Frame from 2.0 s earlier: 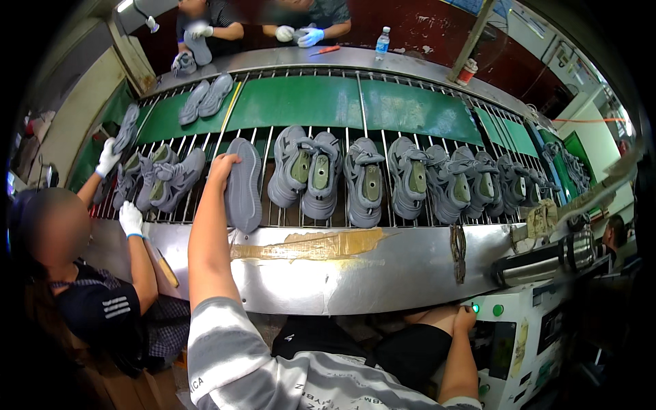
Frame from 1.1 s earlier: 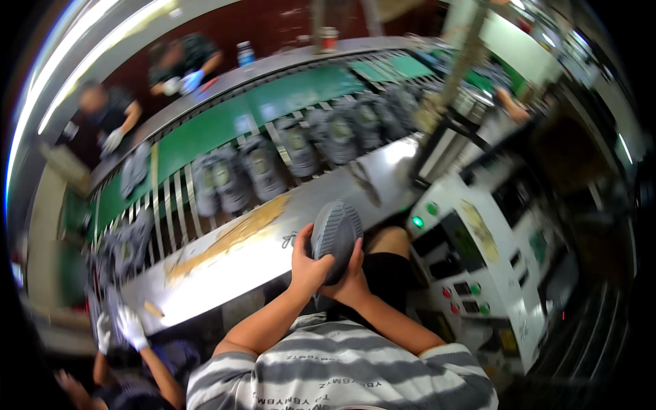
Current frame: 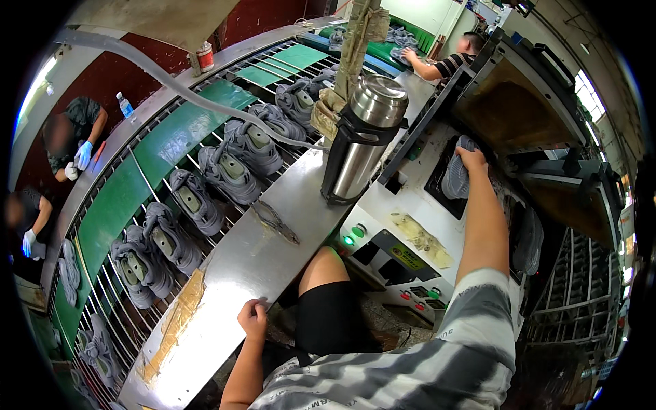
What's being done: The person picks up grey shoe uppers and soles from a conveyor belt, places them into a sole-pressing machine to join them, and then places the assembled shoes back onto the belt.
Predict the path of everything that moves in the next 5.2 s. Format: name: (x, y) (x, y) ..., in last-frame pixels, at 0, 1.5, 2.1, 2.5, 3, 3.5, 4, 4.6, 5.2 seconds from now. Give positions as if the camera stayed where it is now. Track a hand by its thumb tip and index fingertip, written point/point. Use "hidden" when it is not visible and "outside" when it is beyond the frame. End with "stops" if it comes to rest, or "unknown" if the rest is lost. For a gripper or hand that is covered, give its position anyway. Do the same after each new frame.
grey sneaker with green last: (527, 240) (544, 278) (173, 344) (152, 363) (117, 307) stops
grey sneaker with green last: (150, 262) (150, 262) (150, 262) (150, 262) (150, 262) (150, 262) (150, 262) (150, 262) (157, 245)
left hand: (256, 302)/(257, 300) (286, 297)/(286, 292) (190, 379)/(178, 357) (172, 373)/(155, 376) (130, 319)/(116, 324) (153, 270)/(139, 260) (129, 264)/(122, 247) (129, 283)/(119, 268) (163, 240)/(138, 233)
right hand: (459, 151)/(477, 151) (527, 272)/(539, 278) (273, 363)/(248, 339) (310, 275)/(320, 245) (312, 269)/(330, 242) (313, 267)/(328, 243) (320, 265)/(332, 243) stops

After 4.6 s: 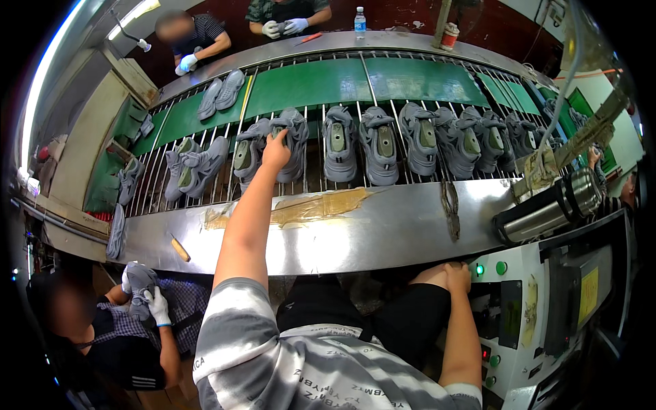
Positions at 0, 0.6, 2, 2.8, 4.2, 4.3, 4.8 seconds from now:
grey sneaker with green last: hidden hidden hidden hidden (573, 318) (561, 316) (253, 219)
grey sneaker with green last: (249, 152) (249, 152) (249, 152) (261, 147) (282, 138) stops
grey sneaker with green last: (290, 143) (288, 146) (305, 141) (318, 135) stops
grey sneaker with green last: (339, 145) (342, 142) (355, 133) stops
left hand: (283, 147)/(285, 129) (348, 143)/(327, 120) (301, 162)/(280, 145) (257, 155)/(256, 143) (299, 253)/(288, 237) (312, 263)/(306, 246) (214, 262)/(242, 239)
right hand: (447, 267)/(464, 261) (447, 269)/(462, 263) (442, 267)/(460, 260) (430, 338)/(429, 337) (553, 314)/(564, 326) (535, 315)/(548, 322) (334, 284)/(337, 263)

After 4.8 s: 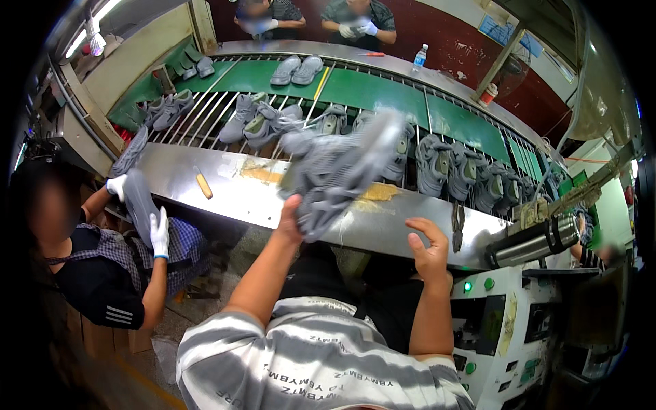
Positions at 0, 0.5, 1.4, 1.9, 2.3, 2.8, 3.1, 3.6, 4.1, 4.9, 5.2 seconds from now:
grey sneaker with green last: (343, 174) (262, 182) (298, 167) (299, 166) (297, 164) (303, 167) (300, 164) (304, 170) (311, 170) (310, 174) (316, 172)
left hand: (294, 197)/(318, 189) (258, 206)/(238, 195) (294, 178)/(267, 178) (295, 180)/(266, 180) (295, 179)/(267, 180) (302, 181)/(274, 179) (300, 180)/(273, 177) (295, 185)/(270, 185) (298, 191)/(274, 187) (302, 193)/(278, 188) (309, 192)/(290, 182)
right hand: (409, 238)/(412, 224) (442, 257)/(443, 255) outside outside outside outside outside (487, 405)/(489, 405) (502, 375)/(501, 378) stops

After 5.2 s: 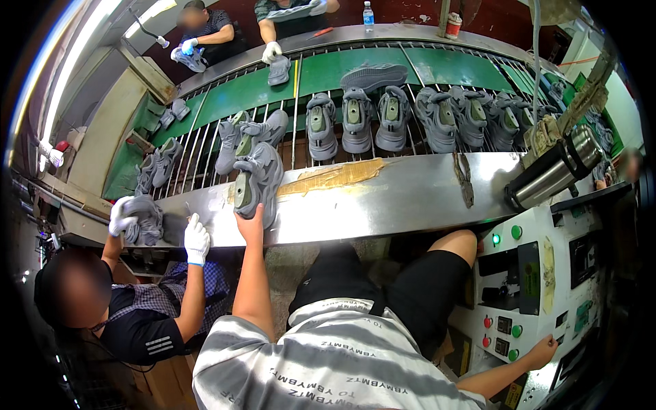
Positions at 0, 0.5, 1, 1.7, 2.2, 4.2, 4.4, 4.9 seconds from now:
grey sneaker with green last: (258, 182) (255, 186) (257, 225) (251, 209) (266, 182) stops
grey sneaker with ribbed sole: (374, 77) (374, 77) (368, 79) (391, 68) (534, 280) (582, 363) stops
left hand: (260, 204)/(242, 202) (258, 211)/(240, 212) (258, 267)/(241, 271) (247, 246)/(235, 251) (316, 221)/(300, 214) (490, 321)/(489, 319) (492, 359)/(490, 356) (489, 287)/(489, 289)
right hand: (553, 335)/(552, 339) (438, 167)/(441, 149) (390, 81)/(376, 58) (401, 74)/(385, 56) (541, 308)/(561, 277) (541, 397)/(545, 399) outside (502, 330)/(503, 332)

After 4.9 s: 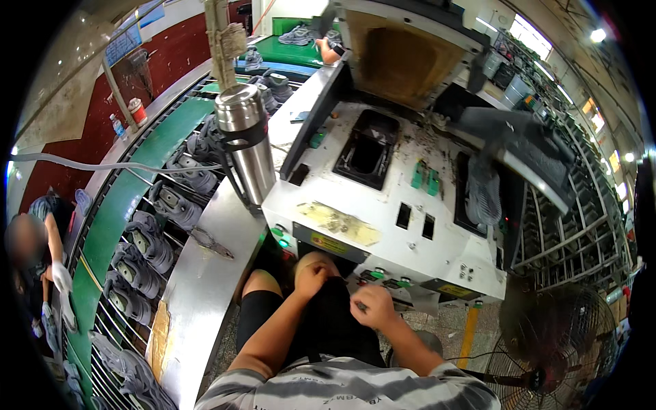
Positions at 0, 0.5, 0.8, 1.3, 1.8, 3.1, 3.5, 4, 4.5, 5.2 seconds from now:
grey sneaker with green last: (141, 383) (141, 383) (141, 383) (141, 383) (147, 374) (121, 318) stops
grey sneaker with green last: hidden hidden hidden hidden hidden (108, 370) (108, 370) (106, 366) (109, 364) (162, 368)
left hand: (326, 270)/(329, 269) (308, 260)/(311, 259) (307, 259)/(310, 258) (244, 277)/(245, 273) (157, 391)/(143, 401) (127, 327)/(116, 333) (128, 326)/(120, 334) (120, 354)/(108, 354) (118, 362)/(105, 354) (168, 388)/(171, 367)
right hand: (359, 295)/(362, 294) (390, 138)/(394, 139) (393, 138)/(395, 141) (355, 167)/(357, 168) (332, 260)/(310, 270) (253, 295)/(249, 303) (186, 344)/(183, 340) (186, 344)/(185, 342) (184, 347)/(184, 345) (192, 344)/(181, 331)

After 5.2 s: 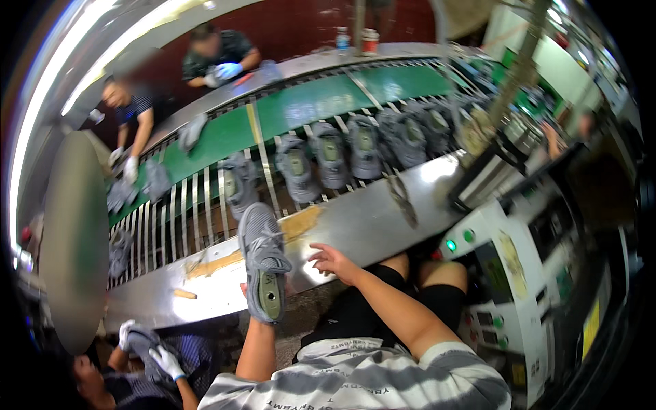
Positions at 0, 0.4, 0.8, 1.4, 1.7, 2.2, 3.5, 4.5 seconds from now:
grey sneaker with ribbed sole: hidden hidden hidden (582, 319) (582, 319) (582, 319) (574, 326) (560, 316)
grey sneaker with green last: (263, 260) (498, 258) (551, 276) (558, 227) (557, 221) (563, 223) hidden hidden
left hand: (243, 278)/(269, 264) (424, 258)/(426, 268) (347, 246)/(351, 251) (352, 257)/(352, 262) (350, 255)/(350, 259) (428, 243)/(425, 238) (319, 256)/(316, 263) (405, 322)/(404, 308)
right hand: (318, 263)/(313, 244) (515, 271)/(499, 238) (564, 285)/(562, 271) (565, 212)/(576, 221) (559, 207)/(572, 219) (550, 283)/(560, 277) (584, 313)/(592, 313) (555, 333)/(557, 316)

